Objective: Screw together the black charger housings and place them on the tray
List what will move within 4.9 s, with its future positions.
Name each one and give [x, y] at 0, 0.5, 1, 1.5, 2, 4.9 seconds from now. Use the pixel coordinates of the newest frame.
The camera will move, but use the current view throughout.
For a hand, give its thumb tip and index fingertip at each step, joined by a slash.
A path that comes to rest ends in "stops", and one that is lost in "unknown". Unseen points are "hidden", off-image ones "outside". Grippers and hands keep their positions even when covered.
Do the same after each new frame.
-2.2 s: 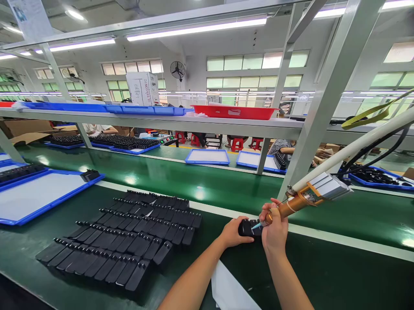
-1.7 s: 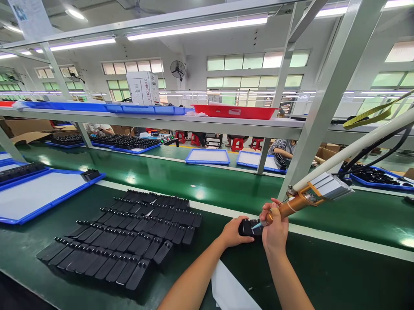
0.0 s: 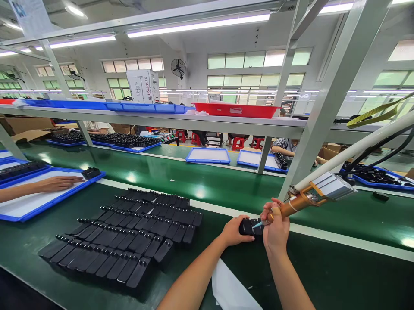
right hand: [274, 202]/[273, 201] [273, 202]/[273, 201] [274, 202]/[273, 201] [273, 202]/[273, 201] [274, 203]/[282, 205] [276, 203]/[282, 202]

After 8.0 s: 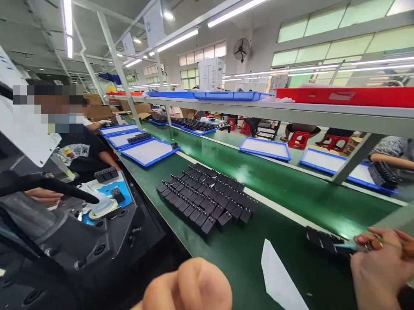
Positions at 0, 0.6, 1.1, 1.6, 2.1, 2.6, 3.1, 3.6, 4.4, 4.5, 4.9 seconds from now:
large batch of black charger housings: [206, 195] [206, 195] [206, 195] [206, 195] [205, 192] [203, 193] [204, 193] [203, 193] [201, 193] [200, 192] [197, 191]

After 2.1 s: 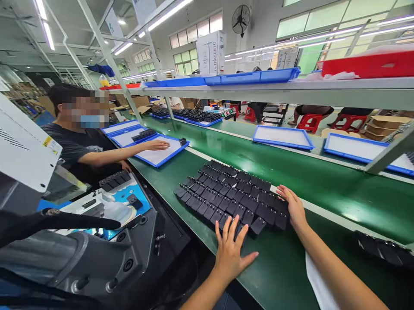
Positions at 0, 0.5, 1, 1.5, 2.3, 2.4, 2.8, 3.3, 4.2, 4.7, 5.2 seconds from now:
large batch of black charger housings: [232, 196] [229, 198] [231, 200] [231, 200] [224, 199] [223, 198] [218, 197] [208, 191] [186, 177] [196, 177] [201, 175]
single black charger housing: hidden hidden hidden hidden hidden hidden hidden [248, 230] [219, 211] stops
left hand: [255, 252]/[247, 226] [250, 243]/[245, 223] [248, 239]/[241, 218] [247, 239]/[240, 220] [247, 239]/[244, 222] [248, 239]/[244, 222] [246, 237]/[243, 219] [238, 231]/[235, 214] [215, 217]/[210, 195] [158, 159]/[154, 160] [156, 147]/[154, 149]
right hand: [285, 189]/[280, 186] [273, 187]/[274, 181] [276, 186]/[273, 181] [289, 177]/[272, 175] [280, 175]/[269, 178] [278, 175]/[267, 177] [270, 174]/[261, 175] [261, 172]/[255, 172] [235, 164]/[233, 163] [238, 163]/[236, 164] [238, 165]/[236, 165]

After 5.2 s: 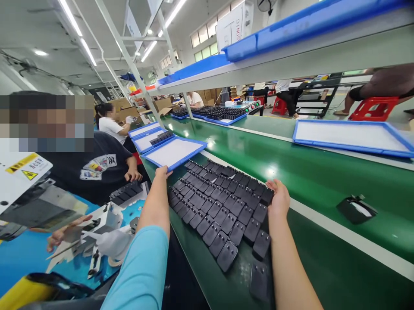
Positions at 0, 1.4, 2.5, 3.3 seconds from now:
large batch of black charger housings: [221, 203] hidden [211, 223] [211, 223]
blue tray with white liner: [175, 152] [234, 237] hidden outside

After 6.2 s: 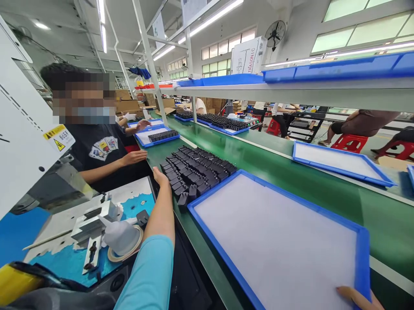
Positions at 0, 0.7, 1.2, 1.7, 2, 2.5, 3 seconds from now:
blue tray with white liner: hidden [268, 240] [273, 260] [258, 245] [257, 245] [247, 231] [237, 220]
single black charger housing: [183, 201] [183, 201] [177, 197] [180, 193] [180, 191] [178, 187] [175, 181]

